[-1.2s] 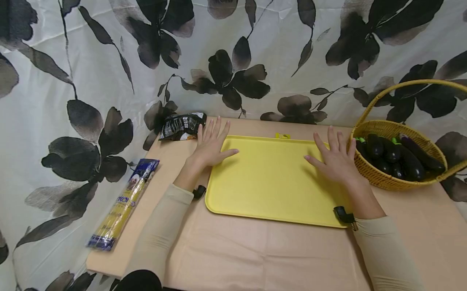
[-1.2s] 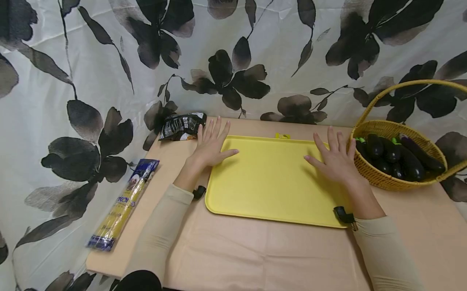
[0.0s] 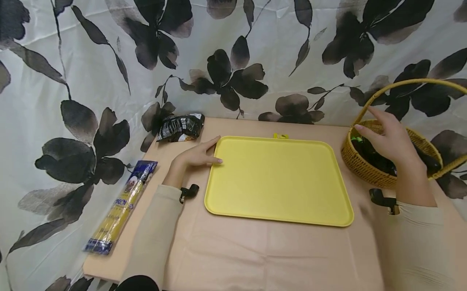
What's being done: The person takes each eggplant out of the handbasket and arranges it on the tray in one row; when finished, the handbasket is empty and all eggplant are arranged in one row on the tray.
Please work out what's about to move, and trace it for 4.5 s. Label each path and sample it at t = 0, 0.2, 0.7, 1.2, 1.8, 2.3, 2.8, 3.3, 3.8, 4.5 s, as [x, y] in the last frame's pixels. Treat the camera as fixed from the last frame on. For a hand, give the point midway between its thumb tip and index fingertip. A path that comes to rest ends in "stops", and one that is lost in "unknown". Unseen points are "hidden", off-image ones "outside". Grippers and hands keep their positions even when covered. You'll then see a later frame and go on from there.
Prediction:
small dark purple eggplant: [371, 144] [371, 144] [371, 144] [370, 143] [369, 148] [371, 145] [377, 139] [334, 135] [285, 144] [254, 154]
right hand: [365, 115] [370, 119] [367, 129] [367, 136] [366, 142] [371, 140] [373, 136] [332, 134] [282, 146] [250, 155]

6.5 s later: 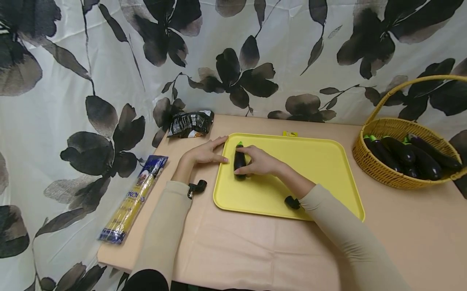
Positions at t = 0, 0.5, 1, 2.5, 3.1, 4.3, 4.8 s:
right hand: [234, 160] [238, 157] [261, 145] [369, 123] [388, 131] [401, 140] [398, 141]

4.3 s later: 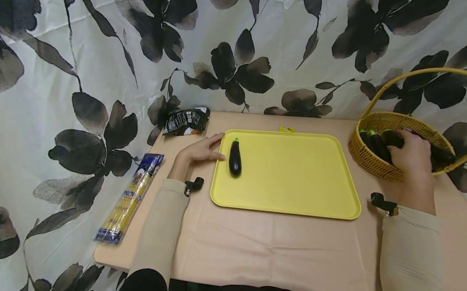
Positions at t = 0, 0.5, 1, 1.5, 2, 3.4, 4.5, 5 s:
dark purple eggplant: [396, 140] [392, 142] [391, 140] [387, 134] [385, 126] [308, 136] [264, 149] [254, 154]
right hand: [396, 136] [393, 137] [393, 134] [391, 129] [384, 126] [308, 133] [261, 150] [250, 156]

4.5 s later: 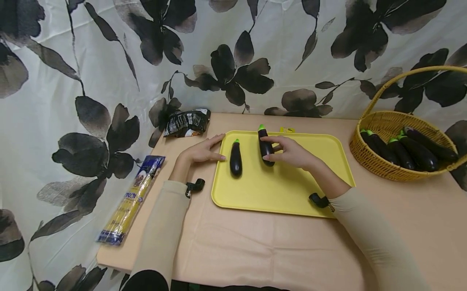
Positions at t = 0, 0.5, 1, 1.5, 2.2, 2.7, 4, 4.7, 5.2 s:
dark purple eggplant: [266, 147] [256, 153] [252, 157] [250, 159] stops
right hand: [262, 149] [251, 155] [246, 158] [244, 159] [246, 156] [275, 139] [366, 116] [393, 121] [405, 132]

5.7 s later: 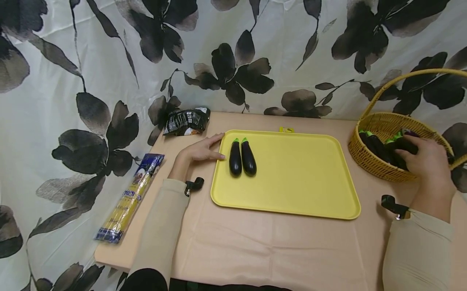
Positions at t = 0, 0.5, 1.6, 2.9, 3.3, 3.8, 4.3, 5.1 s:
long dark purple eggplant: [409, 146] [407, 146] [391, 131] [330, 133] [321, 136] [305, 138] [287, 145] [267, 152]
right hand: [406, 140] [406, 143] [391, 125] [327, 126] [315, 129] [301, 135] [281, 143] [261, 153]

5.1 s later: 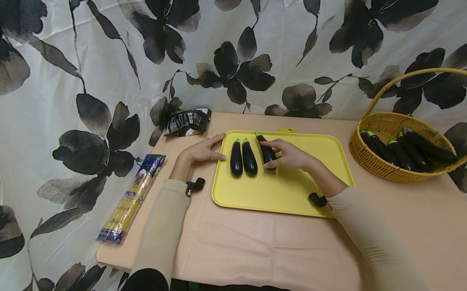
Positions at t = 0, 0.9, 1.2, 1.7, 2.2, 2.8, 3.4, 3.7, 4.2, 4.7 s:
right hand: [261, 154] [258, 158] [257, 158] [266, 149] [303, 125] [350, 116] [376, 116] [383, 123] [399, 126] [410, 126]

